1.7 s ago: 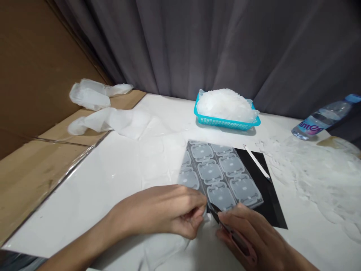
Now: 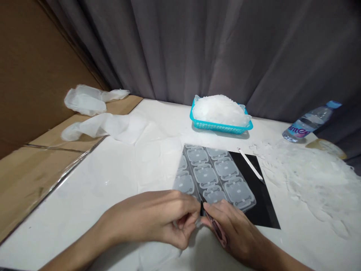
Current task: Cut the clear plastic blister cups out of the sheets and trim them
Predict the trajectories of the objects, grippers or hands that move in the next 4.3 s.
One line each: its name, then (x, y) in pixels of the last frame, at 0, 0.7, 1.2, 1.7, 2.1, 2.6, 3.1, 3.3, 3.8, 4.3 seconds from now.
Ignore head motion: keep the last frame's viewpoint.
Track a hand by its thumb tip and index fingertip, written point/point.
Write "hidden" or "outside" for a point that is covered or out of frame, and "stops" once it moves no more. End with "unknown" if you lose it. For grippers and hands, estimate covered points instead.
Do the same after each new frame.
pink-handled thread snips: (214, 225) (213, 220) (211, 222) (211, 224) (211, 225) (212, 225) (210, 219) (207, 213) (206, 209) (206, 208)
left hand: (179, 234)/(181, 230) (183, 225)/(177, 226) (181, 234)/(176, 231) (181, 236)/(175, 233) (181, 238)/(174, 234) (178, 239)/(173, 235) (174, 240)/(171, 235) (173, 240)/(170, 234) (174, 240)/(169, 235) (171, 240)/(166, 233)
right hand: (211, 226)/(207, 209) (211, 222)/(204, 203) (212, 226)/(203, 205) (214, 226)/(204, 206) (215, 227)/(203, 208) (205, 223)/(204, 210) (203, 216)/(201, 202) (202, 213)/(196, 197) (201, 209)/(196, 195) (199, 206)/(195, 193)

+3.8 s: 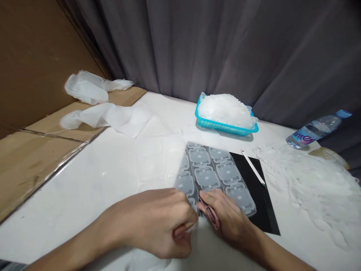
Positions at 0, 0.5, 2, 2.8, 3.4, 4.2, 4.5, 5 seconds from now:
pink-handled thread snips: (209, 211) (209, 209) (204, 201) (201, 197) (204, 202) (199, 190) stops
clear plastic blister sheet: (191, 182) (190, 182) (188, 183) (187, 183) (184, 183) stops
left hand: (174, 240)/(171, 235) (172, 241)/(168, 233) (169, 245)/(163, 237) (166, 245)/(162, 237) (156, 248)/(149, 240) (154, 251)/(153, 241) (156, 253)/(153, 242) (155, 250)/(154, 243)
right hand: (203, 210)/(199, 195) (202, 207)/(199, 193) (199, 199)/(196, 189) (199, 195)/(191, 185) (197, 202)/(196, 191) (196, 188)/(190, 178) (195, 188)/(190, 179) (193, 187)/(189, 181)

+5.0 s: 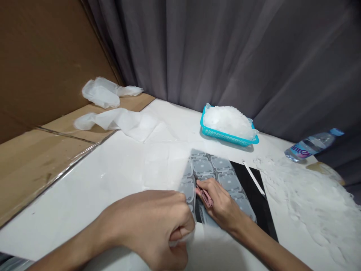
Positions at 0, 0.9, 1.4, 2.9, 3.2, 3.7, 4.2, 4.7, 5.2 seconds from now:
pink-handled thread snips: (204, 194) (201, 189) (204, 191) (199, 186) (197, 183) (199, 185) (201, 188) stops
left hand: (165, 249)/(166, 241) (157, 250)/(160, 241) (157, 252)/(158, 242) (155, 254)/(157, 248) (155, 254)/(156, 246) (154, 252)/(155, 247) (155, 249)/(153, 248) (158, 253)/(152, 249) unknown
right hand: (199, 192)/(195, 186) (197, 187)/(193, 177) (197, 189)/(195, 179) (198, 184)/(191, 174) (197, 182)/(190, 172) (197, 184)/(192, 175) stops

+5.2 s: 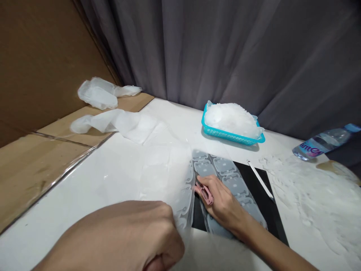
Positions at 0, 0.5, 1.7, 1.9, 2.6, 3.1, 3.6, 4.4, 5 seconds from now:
pink-handled thread snips: (205, 192) (203, 188) (200, 188) (200, 188) (203, 190) (205, 175) (201, 183) (197, 179) (195, 178)
clear plastic blister sheet: (189, 191) (187, 191) (185, 202) stops
right hand: (198, 191)/(195, 181) (195, 189)/(194, 179) (195, 187)/(191, 181) (196, 187)/(191, 183) (199, 186)/(195, 184) (201, 174)/(200, 178) (203, 170)/(198, 190) (195, 163)/(197, 190) (194, 163)/(194, 189)

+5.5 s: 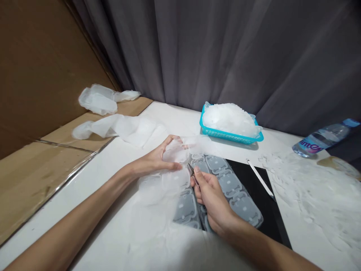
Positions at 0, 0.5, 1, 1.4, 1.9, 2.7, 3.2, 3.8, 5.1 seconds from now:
pink-handled thread snips: (193, 174) (193, 175) (192, 173) (192, 171) (193, 171) (192, 170) (191, 164) (190, 163) (190, 161)
left hand: (184, 166)/(183, 145) (184, 166)/(186, 145) (184, 167)/(186, 145) (184, 166)/(184, 144) (184, 166)/(184, 144) (183, 170)/(184, 128) (183, 170)/(190, 139) (184, 169)/(190, 137) (184, 171)/(186, 132)
right hand: (194, 160)/(195, 186) (195, 162)/(197, 187) (191, 160)/(196, 178) (189, 160)/(197, 174) (193, 160)/(198, 174) (193, 162)/(197, 175) (194, 157)/(197, 170) (193, 157)/(197, 169) (193, 153)/(197, 165)

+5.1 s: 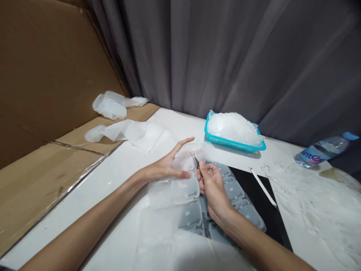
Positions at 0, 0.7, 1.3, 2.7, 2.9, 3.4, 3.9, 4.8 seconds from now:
left hand: (193, 176)/(194, 138) (194, 176)/(194, 141) (193, 177)/(193, 141) (195, 180)/(193, 142) (195, 180)/(192, 142) (197, 180)/(193, 143) (187, 153)/(183, 159) (189, 158)/(184, 161)

